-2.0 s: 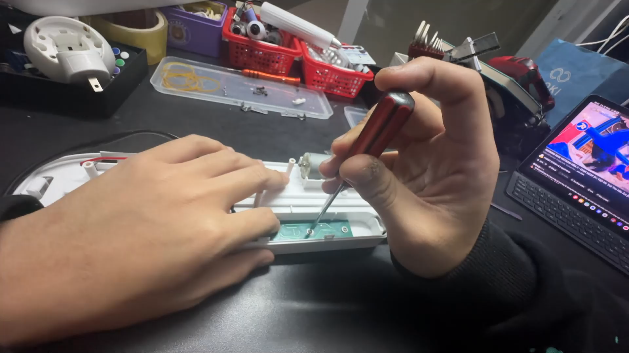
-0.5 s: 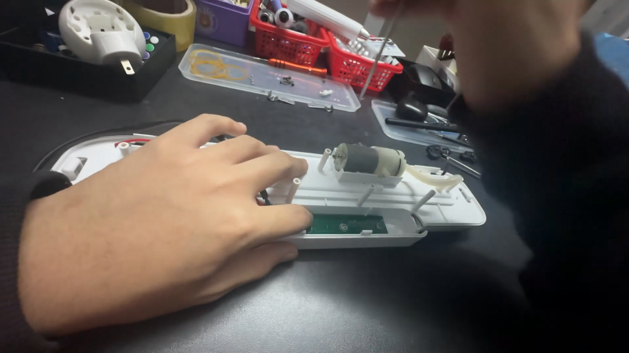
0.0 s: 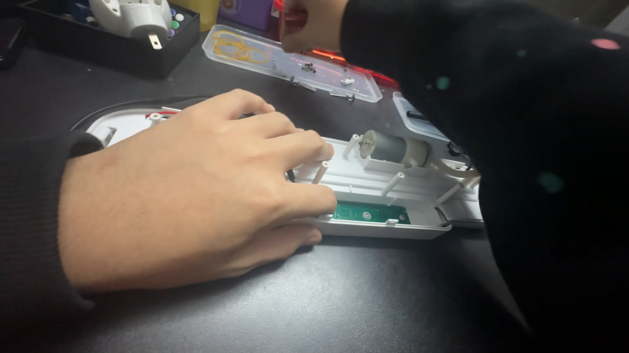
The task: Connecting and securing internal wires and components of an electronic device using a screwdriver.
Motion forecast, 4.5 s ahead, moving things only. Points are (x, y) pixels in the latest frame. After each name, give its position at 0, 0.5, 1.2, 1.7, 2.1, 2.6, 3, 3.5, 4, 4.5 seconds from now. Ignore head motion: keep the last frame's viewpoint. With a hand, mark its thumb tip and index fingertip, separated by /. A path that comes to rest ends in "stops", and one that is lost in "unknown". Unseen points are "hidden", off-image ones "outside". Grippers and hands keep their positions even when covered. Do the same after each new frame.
red-handled screwdriver: (293, 18) (286, 39) (312, 28) (349, 14) (377, 90) (378, 106) (371, 109) (409, 109) (409, 150) (388, 176)
left hand: (318, 235)/(287, 216) (324, 235)/(291, 218) (324, 239)/(285, 222) (323, 243)/(291, 224) (323, 243)/(305, 213) (319, 241)/(295, 217) (321, 243)/(302, 217) (326, 246)/(298, 219) (317, 249)/(313, 198) (302, 251)/(293, 168)
right hand: (289, 38)/(294, 33) (280, 63)/(291, 58) (279, 44)/(287, 48) (324, 50)/(323, 54) (346, 123)/(342, 132) (326, 156)/(342, 151) (320, 159)/(329, 147) (371, 136)/(374, 158) (379, 184)/(372, 189) (370, 196)/(366, 211)

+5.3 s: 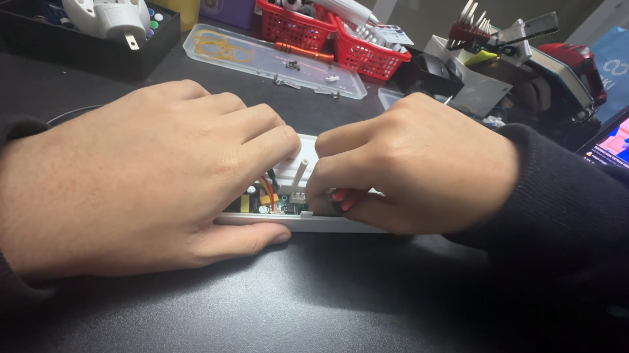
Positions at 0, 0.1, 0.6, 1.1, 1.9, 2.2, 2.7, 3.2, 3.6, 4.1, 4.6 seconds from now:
red-handled screwdriver: (348, 198) (349, 195) (354, 195) (351, 192) (343, 197) (339, 196) (337, 210) (341, 217) (344, 212) (343, 209) (333, 192)
left hand: (285, 243)/(261, 177) (283, 243)/(263, 177) (284, 244)/(260, 179) (284, 243)/(259, 177) (284, 241)/(257, 177) (284, 242)/(255, 180) (283, 245)/(266, 179) (284, 247)/(262, 178) (284, 244)/(259, 177) (283, 244)/(268, 170) (285, 242)/(272, 167)
right hand: (349, 184)/(335, 204) (353, 190)/(334, 206) (328, 202)/(336, 208) (357, 182)/(324, 204) (348, 194)/(321, 206) (341, 190)/(320, 204) (323, 196)/(316, 199) (318, 193)/(306, 200) (326, 186)/(320, 197) (330, 186)/(334, 196) (330, 188)/(330, 197)

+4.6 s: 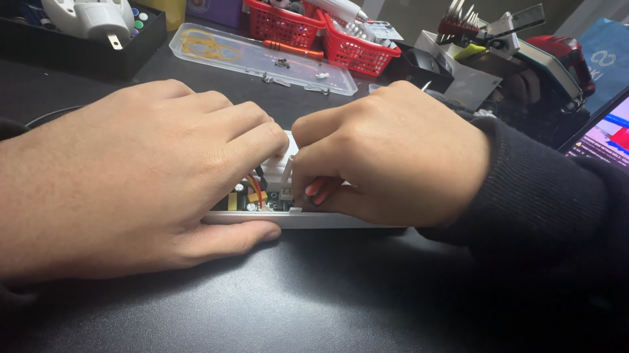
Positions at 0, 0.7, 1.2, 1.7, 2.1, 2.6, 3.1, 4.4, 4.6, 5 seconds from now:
left hand: (276, 240)/(262, 165) (277, 246)/(253, 177) (279, 243)/(251, 174) (277, 242)/(256, 167) (277, 238)/(261, 161) (276, 242)/(253, 174) (277, 246)/(249, 178) (277, 242)/(250, 175) (278, 243)/(257, 174) (277, 249)/(251, 181)

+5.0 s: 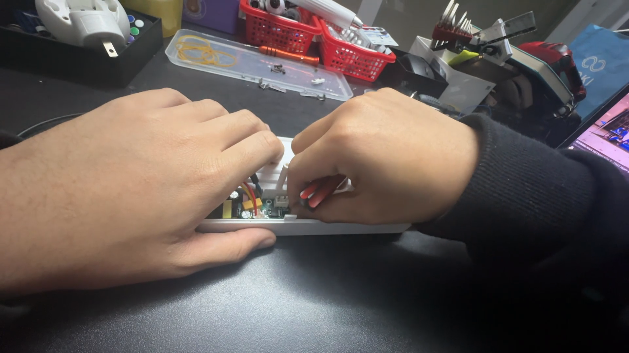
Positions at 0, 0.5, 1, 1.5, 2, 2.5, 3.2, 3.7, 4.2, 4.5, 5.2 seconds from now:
red-handled screwdriver: (321, 190) (317, 189) (314, 190) (327, 188) (313, 192) (306, 185) (346, 125) (432, 73) (399, 96) stops
right hand: (320, 194)/(314, 208) (313, 192)/(323, 199) (320, 190)/(326, 198) (330, 189)/(313, 212) (318, 192)/(335, 198) (298, 198)/(335, 207) (363, 131)/(305, 125) (425, 84)/(440, 19) (386, 117)/(399, 52) (387, 117)/(398, 55) (364, 118)/(400, 55)

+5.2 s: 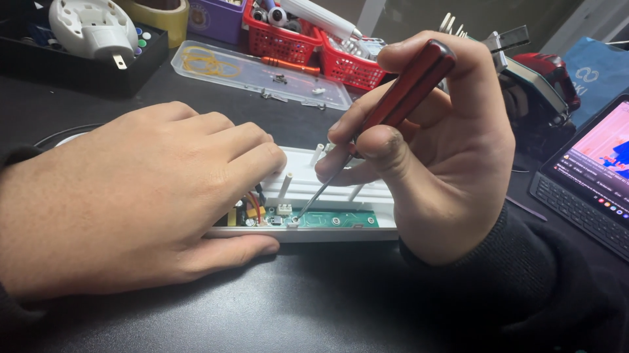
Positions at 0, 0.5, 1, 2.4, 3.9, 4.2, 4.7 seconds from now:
red-handled screwdriver: (393, 106) (397, 107) (375, 101) (379, 111) (372, 111) (373, 110) (374, 116)
right hand: (360, 126)/(395, 67) (344, 133)/(424, 40) (360, 120)/(398, 16) (341, 139)/(394, 32) (355, 145)/(359, 87) (332, 148)/(379, 80) (377, 125)/(380, 42)

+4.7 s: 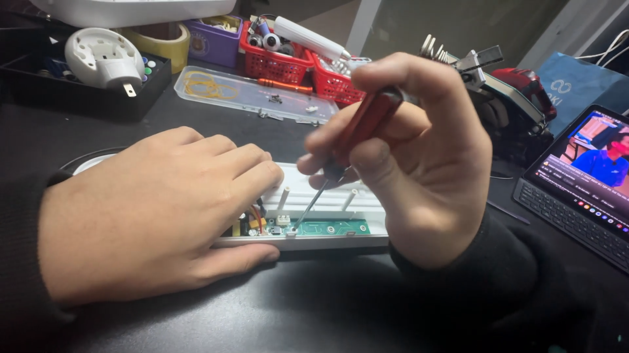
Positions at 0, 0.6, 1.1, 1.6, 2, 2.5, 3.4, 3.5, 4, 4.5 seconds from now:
red-handled screwdriver: (358, 135) (373, 145) (371, 149) (357, 146) (362, 140) (367, 151) (368, 150) (368, 151) (366, 154) (363, 163)
small silver screw: hidden hidden hidden hidden hidden hidden (234, 87) (227, 78) (189, 46) hidden
left hand: (277, 262)/(250, 208) (291, 263)/(270, 198) (257, 83)/(254, 81) (229, 97)/(238, 102) (251, 83)/(243, 85) (272, 60)/(259, 95) (235, 70)/(236, 90) (227, 65)/(227, 84) (187, 39)/(180, 42) (206, 70)/(203, 43)
right hand: (360, 143)/(361, 75) (375, 153)/(393, 81) (367, 161)/(386, 87) (353, 154)/(369, 79) (355, 152)/(370, 76) (345, 175)/(370, 101) (317, 178)/(378, 92) (316, 177)/(377, 92) (315, 178)/(372, 99) (313, 188)/(369, 107)

